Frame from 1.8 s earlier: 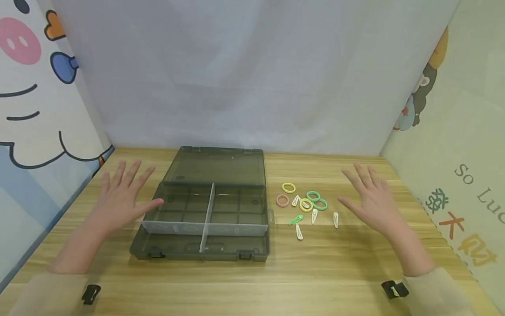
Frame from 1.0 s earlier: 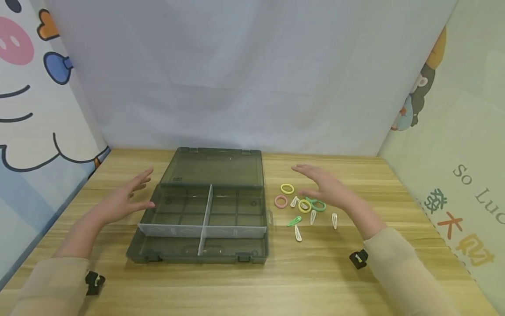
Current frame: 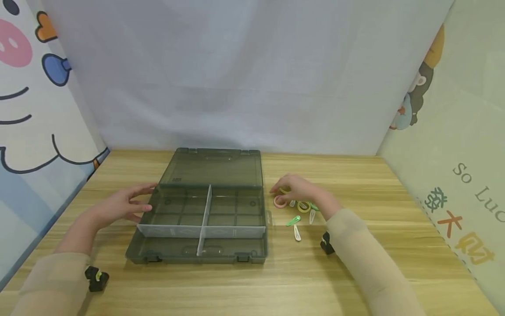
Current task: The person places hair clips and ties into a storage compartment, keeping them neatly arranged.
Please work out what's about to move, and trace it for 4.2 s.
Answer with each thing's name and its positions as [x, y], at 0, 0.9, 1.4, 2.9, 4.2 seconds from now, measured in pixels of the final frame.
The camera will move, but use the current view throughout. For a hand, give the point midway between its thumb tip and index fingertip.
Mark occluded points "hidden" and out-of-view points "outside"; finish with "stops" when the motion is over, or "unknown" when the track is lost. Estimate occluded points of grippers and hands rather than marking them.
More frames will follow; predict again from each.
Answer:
pink hair tie: [279, 202] [280, 200] [278, 189] [219, 173] [171, 197]
right hand: [269, 195] [273, 195] [272, 184] [217, 168] [170, 189]

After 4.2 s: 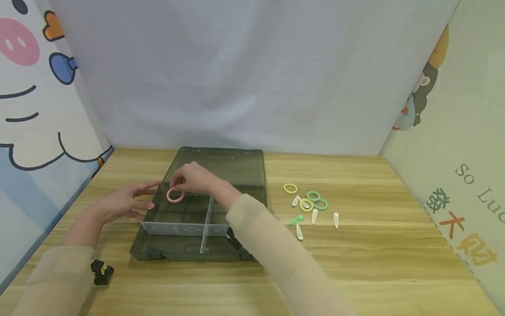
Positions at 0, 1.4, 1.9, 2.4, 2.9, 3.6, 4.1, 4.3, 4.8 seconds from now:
pink hair tie: [175, 195] [166, 225] stops
right hand: [175, 187] [165, 215] [166, 216] [178, 207] [200, 201] [236, 185] [262, 180] [271, 179] [282, 176]

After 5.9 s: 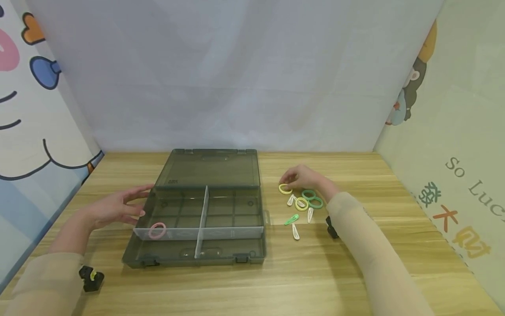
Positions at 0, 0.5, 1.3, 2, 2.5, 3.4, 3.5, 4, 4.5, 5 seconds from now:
yellow hair tie: [285, 189] [287, 190] [280, 189] [272, 182] [259, 178] [220, 184] [216, 185] [197, 189] [183, 202] [177, 215]
right hand: [277, 185] [279, 186] [271, 185] [264, 177] [253, 174] [215, 178] [211, 178] [192, 184] [179, 196] [173, 209]

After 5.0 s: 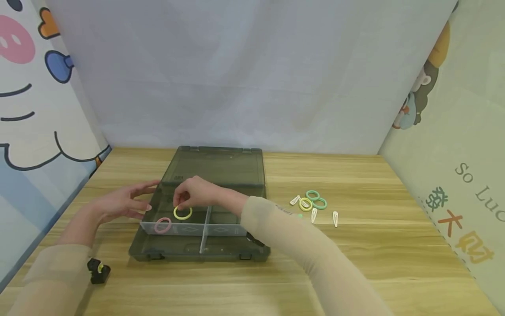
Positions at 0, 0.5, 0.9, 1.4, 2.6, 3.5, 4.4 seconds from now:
yellow hair tie: [182, 212] [182, 216] [180, 221] stops
right hand: [179, 205] [178, 209] [177, 214] [178, 216] [194, 202] [231, 187] [280, 174]

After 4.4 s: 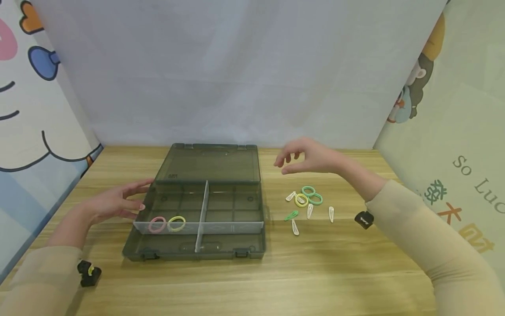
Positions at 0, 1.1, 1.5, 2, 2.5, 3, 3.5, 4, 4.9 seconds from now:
green hair tie: [309, 190] [309, 190] [309, 190] [309, 191] [309, 191] [308, 191] [307, 186] [302, 177] [281, 164]
right hand: [275, 170] [298, 181] [300, 184] [302, 186] [300, 187] [299, 186] [297, 180] [294, 172] [275, 158]

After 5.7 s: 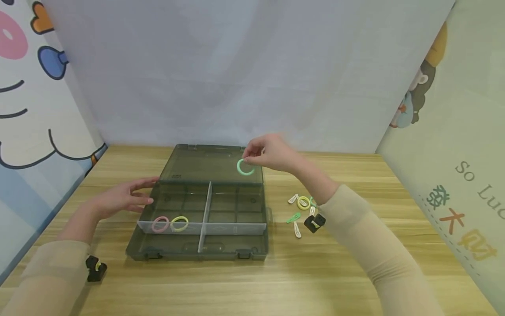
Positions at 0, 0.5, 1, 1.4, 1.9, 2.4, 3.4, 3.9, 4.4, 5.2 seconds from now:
green hair tie: [245, 167] [223, 171] [205, 183] [195, 194] [193, 207] [195, 216] [196, 224] stops
right hand: [242, 161] [221, 165] [204, 176] [194, 187] [189, 200] [189, 209] [191, 215] [194, 209] [211, 197] [247, 183]

